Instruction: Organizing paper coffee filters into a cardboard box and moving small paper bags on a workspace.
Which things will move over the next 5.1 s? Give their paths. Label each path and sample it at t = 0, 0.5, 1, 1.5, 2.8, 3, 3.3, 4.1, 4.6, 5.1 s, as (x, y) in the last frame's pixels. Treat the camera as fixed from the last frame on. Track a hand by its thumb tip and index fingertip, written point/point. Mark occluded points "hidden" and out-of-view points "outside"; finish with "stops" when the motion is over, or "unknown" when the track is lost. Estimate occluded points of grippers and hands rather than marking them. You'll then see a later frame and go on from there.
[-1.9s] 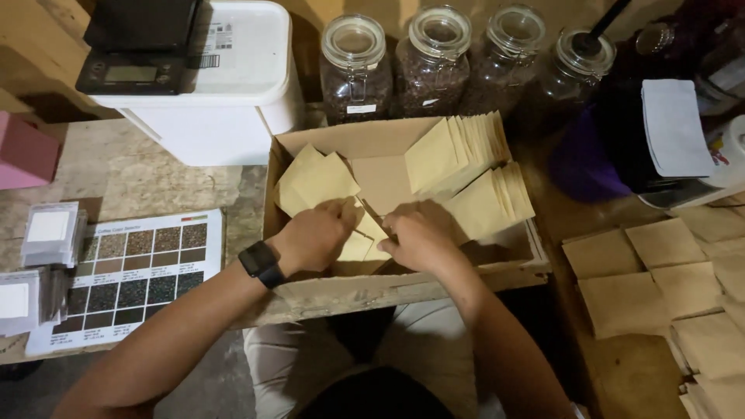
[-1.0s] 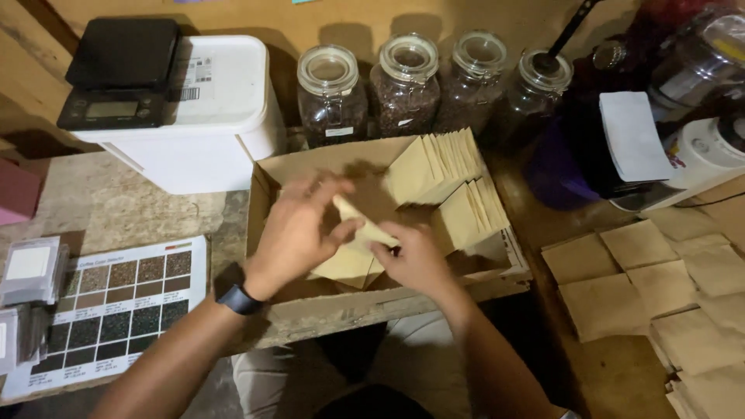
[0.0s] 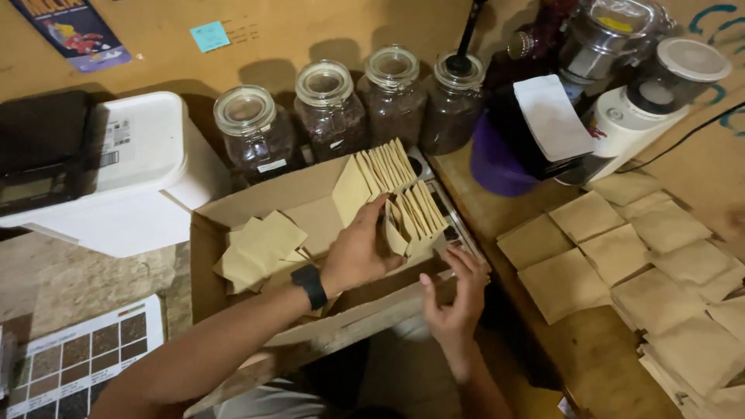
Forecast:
tan paper filter packet: hidden hidden (304, 285) (294, 288) (392, 235) (394, 237) (387, 235) (387, 235) (387, 235) hidden
tan paper filter packet: hidden hidden hidden hidden (290, 271) (290, 271) (290, 271) (306, 281) (322, 288) (361, 262)
left hand: (404, 262)/(385, 195) (387, 276)/(380, 216) (284, 309)/(307, 263) (301, 291)/(307, 274) (401, 265)/(381, 207) (401, 273)/(375, 209) (361, 277)/(368, 239) (276, 307)/(299, 270) (309, 309)/(324, 269) (352, 314)/(366, 222)
right hand: (422, 273)/(445, 254) (421, 281)/(440, 261) (412, 281)/(437, 260) (350, 281)/(355, 261) (394, 285)/(404, 272) (396, 285)/(404, 272) (397, 286)/(405, 273) (317, 306)/(317, 252) (339, 269)/(335, 257) (381, 238)/(368, 235)

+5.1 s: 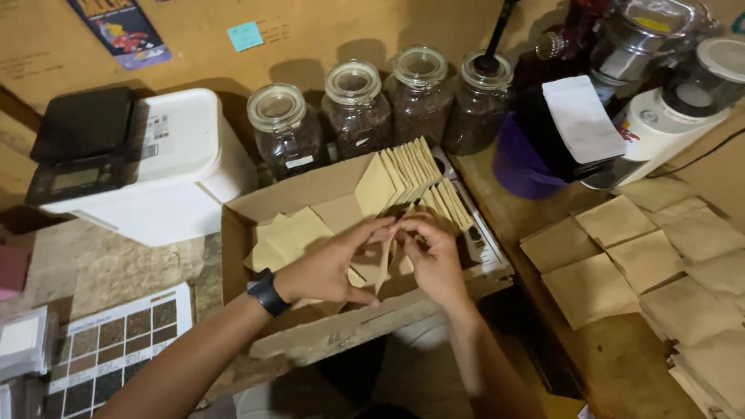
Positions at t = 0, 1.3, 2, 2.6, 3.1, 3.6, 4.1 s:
tan paper filter packet: (385, 258) (415, 237) (418, 235) (408, 231) stops
tan paper filter packet: hidden (318, 263) (318, 263) (331, 279) (314, 273) (345, 247) (381, 240)
left hand: (375, 309)/(391, 219) (423, 275)/(398, 210) (419, 259)/(408, 213) (308, 293)/(335, 256) (309, 308)/(321, 254) (345, 311)/(348, 206) (390, 277)/(383, 208)
right hand: (405, 235)/(392, 232) (466, 240)/(469, 232) (468, 242)/(474, 233) (379, 263)/(379, 250) (310, 317)/(317, 242) (350, 295)/(354, 217) (416, 266)/(442, 229)

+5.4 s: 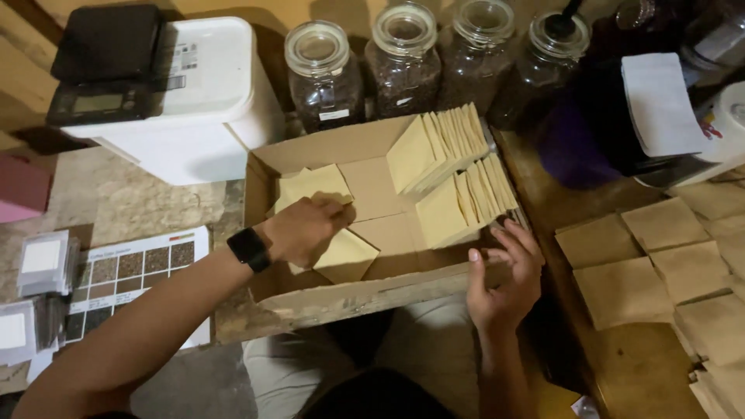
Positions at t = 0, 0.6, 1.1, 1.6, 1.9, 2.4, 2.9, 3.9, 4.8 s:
tan paper filter packet: (346, 256) (364, 244) (395, 219) (421, 226) (447, 214) (445, 214) (438, 209) stops
tan paper filter packet: hidden (317, 197) (317, 197) (317, 197) (317, 197) (317, 197) (317, 197) (309, 202) (305, 225)
left hand: (321, 251)/(349, 221) (349, 276)/(373, 214) (384, 266)/(399, 192) (420, 265)/(424, 205) (444, 256)/(433, 188) (440, 259)/(427, 189) (354, 274)/(333, 268) (343, 288)/(315, 293) (330, 263)/(294, 193)
right hand: (473, 248)/(498, 231) (390, 260)/(398, 230) (377, 266)/(389, 249) (428, 258)/(434, 246) (511, 229)/(535, 218) (496, 235)/(520, 223) (472, 234)/(475, 225) (356, 205)/(336, 184) (317, 213)/(323, 214)

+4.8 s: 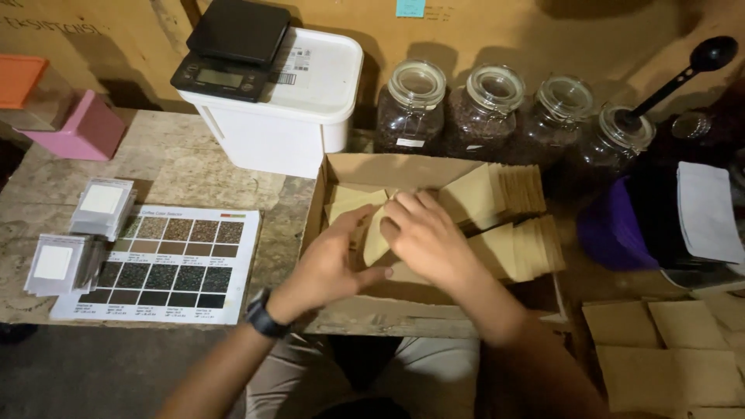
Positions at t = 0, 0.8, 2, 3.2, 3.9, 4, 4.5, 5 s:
tan paper filter packet: (376, 236) (457, 191) (459, 198) hidden hidden hidden hidden hidden
tan paper filter packet: (349, 205) (349, 205) (383, 216) (470, 193) stops
tan paper filter packet: hidden hidden (371, 231) (371, 231) (399, 226) (406, 226) (463, 225) (507, 254)
left hand: (396, 277)/(375, 204) (465, 234)/(457, 172) (378, 235)/(377, 188) (443, 208)/(445, 183) (379, 255)/(391, 205) (375, 243)/(396, 200) (435, 262)/(447, 203) (481, 296)/(485, 226)
right hand: (386, 227)/(390, 230) (559, 271)/(587, 257) (537, 290)/(572, 275) (541, 292)/(567, 277) (547, 293)/(561, 277) stops

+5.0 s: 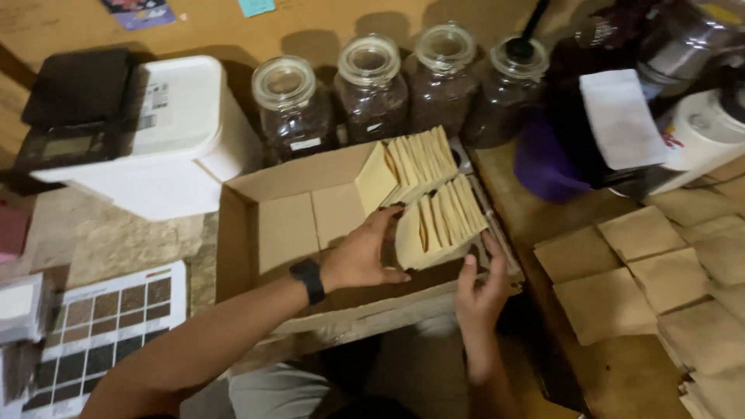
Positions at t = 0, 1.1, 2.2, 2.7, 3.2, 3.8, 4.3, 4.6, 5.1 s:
left hand: (411, 282)/(402, 207) (399, 276)/(399, 214) outside outside outside outside outside outside outside
right hand: (473, 256)/(488, 234) outside outside outside outside (716, 388)/outside (707, 390)/outside (705, 391)/outside (703, 393)/outside

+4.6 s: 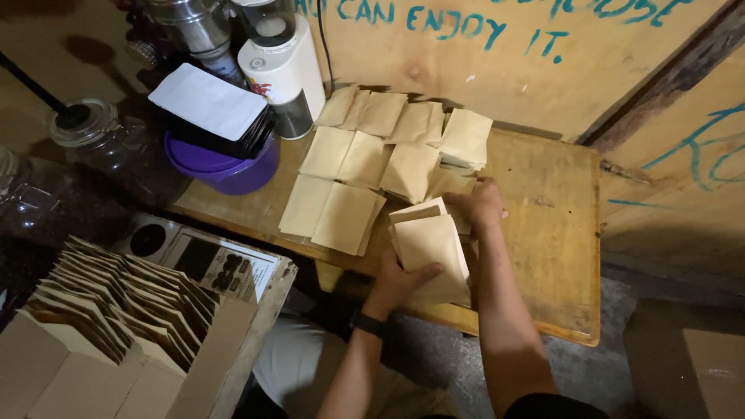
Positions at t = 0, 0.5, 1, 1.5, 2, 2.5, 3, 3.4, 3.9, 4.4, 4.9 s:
stack of small brown paper bags: (430, 247) (431, 245) (439, 248) (442, 248) (449, 248) (444, 245) (440, 247) (399, 294) outside outside outside
stack of small brown paper bags: (452, 187) (453, 186) (456, 186) (459, 185) (481, 200) (513, 198) (498, 226) (507, 222) (317, 272) outside outside
left hand: (442, 272)/(426, 252) (444, 269)/(429, 252) (449, 270)/(439, 245) (454, 272)/(443, 249) (459, 273)/(448, 254) (455, 273)/(438, 251) (450, 271)/(437, 248) (412, 316)/(392, 263) outside outside outside
right hand: (441, 197)/(478, 182) (439, 200)/(476, 180) (450, 200)/(472, 180) (460, 202)/(484, 174) (468, 213)/(498, 198) (483, 231)/(505, 204) (512, 249)/(518, 230) (506, 250)/(530, 227) (315, 297)/(321, 260) outside outside

